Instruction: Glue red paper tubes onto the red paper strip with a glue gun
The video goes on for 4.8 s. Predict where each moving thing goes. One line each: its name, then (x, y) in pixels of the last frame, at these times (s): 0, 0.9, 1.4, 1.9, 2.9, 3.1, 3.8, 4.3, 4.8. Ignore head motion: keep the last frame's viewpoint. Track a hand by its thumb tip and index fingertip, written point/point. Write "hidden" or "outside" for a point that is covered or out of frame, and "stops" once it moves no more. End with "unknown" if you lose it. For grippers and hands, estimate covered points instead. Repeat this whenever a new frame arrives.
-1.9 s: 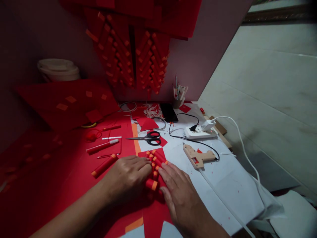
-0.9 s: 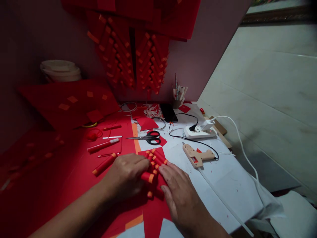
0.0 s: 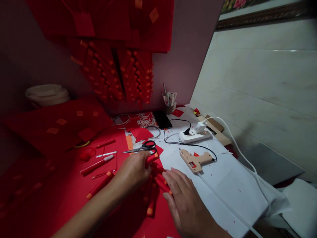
red paper tube with orange ends: (151, 159) (123, 142) (122, 152) (126, 152) (145, 160) (143, 157) (134, 153) (132, 151) (132, 153)
black-handled scissors: (143, 148) (143, 148) (143, 148) (143, 148) (140, 150) (144, 142) (175, 202) (170, 195) (164, 194)
left hand: (146, 164)/(148, 168) (142, 144)/(127, 150) (136, 148)/(128, 155) (136, 145)/(132, 159) (146, 166)/(143, 161) (146, 165)/(144, 160) (147, 153)/(146, 160) (145, 151)/(143, 157) (143, 151)/(142, 156)
right hand: (172, 193)/(163, 175) (171, 191)/(164, 172) (172, 184)/(167, 169) (169, 182)/(165, 168) (144, 155)/(141, 148) (148, 146)/(146, 142) (180, 212)/(166, 201) (174, 201)/(161, 196) (164, 192)/(158, 197)

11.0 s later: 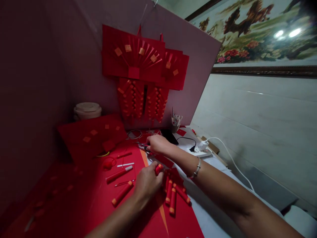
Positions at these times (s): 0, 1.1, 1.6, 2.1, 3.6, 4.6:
red paper tube with orange ends: (158, 170) (154, 166) (158, 162) (162, 164) (169, 164) (170, 164)
beige hot glue gun: (201, 172) (201, 172) (201, 172) (200, 173) (191, 161) (192, 162)
left hand: (165, 169)/(161, 167) (156, 153)/(160, 162) (159, 153)/(164, 168) (166, 157)/(162, 168) (171, 166)/(171, 174) (173, 167)/(173, 175)
right hand: (145, 148)/(146, 143) (183, 234)/(184, 200) (202, 210)/(200, 184) (211, 176)/(199, 168) (188, 172)/(183, 175) (188, 172)/(185, 176)

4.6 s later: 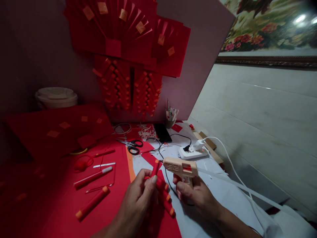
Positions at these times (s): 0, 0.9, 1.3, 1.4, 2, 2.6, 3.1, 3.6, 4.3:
beige hot glue gun: (182, 169) (183, 170) (182, 170) (182, 170) (181, 172) (181, 173) (181, 173) (178, 174) (198, 179)
right hand: (175, 184)/(172, 186) (175, 185)/(173, 186) (176, 184)/(172, 185) (176, 186)/(172, 186) (175, 188)/(174, 190) (174, 188)/(174, 192) (173, 188)/(173, 192) (176, 184)/(171, 176) (205, 169)/(194, 165)

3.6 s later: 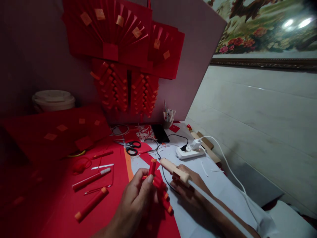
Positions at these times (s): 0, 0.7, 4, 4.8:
beige hot glue gun: (175, 173) (195, 178) (194, 182) (194, 182)
left hand: (152, 176)/(156, 183) (157, 177)/(154, 190) outside/(171, 230) outside/(172, 231)
right hand: (173, 183)/(168, 175) (201, 168)/(191, 165) (165, 220)/(162, 205) (168, 221)/(163, 209)

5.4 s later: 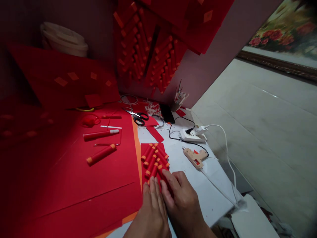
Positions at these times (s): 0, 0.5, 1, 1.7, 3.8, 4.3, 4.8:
right hand: (166, 181)/(162, 172) (166, 181)/(162, 173) (166, 180)/(161, 174) (167, 183)/(160, 171) (171, 180)/(161, 177) stops

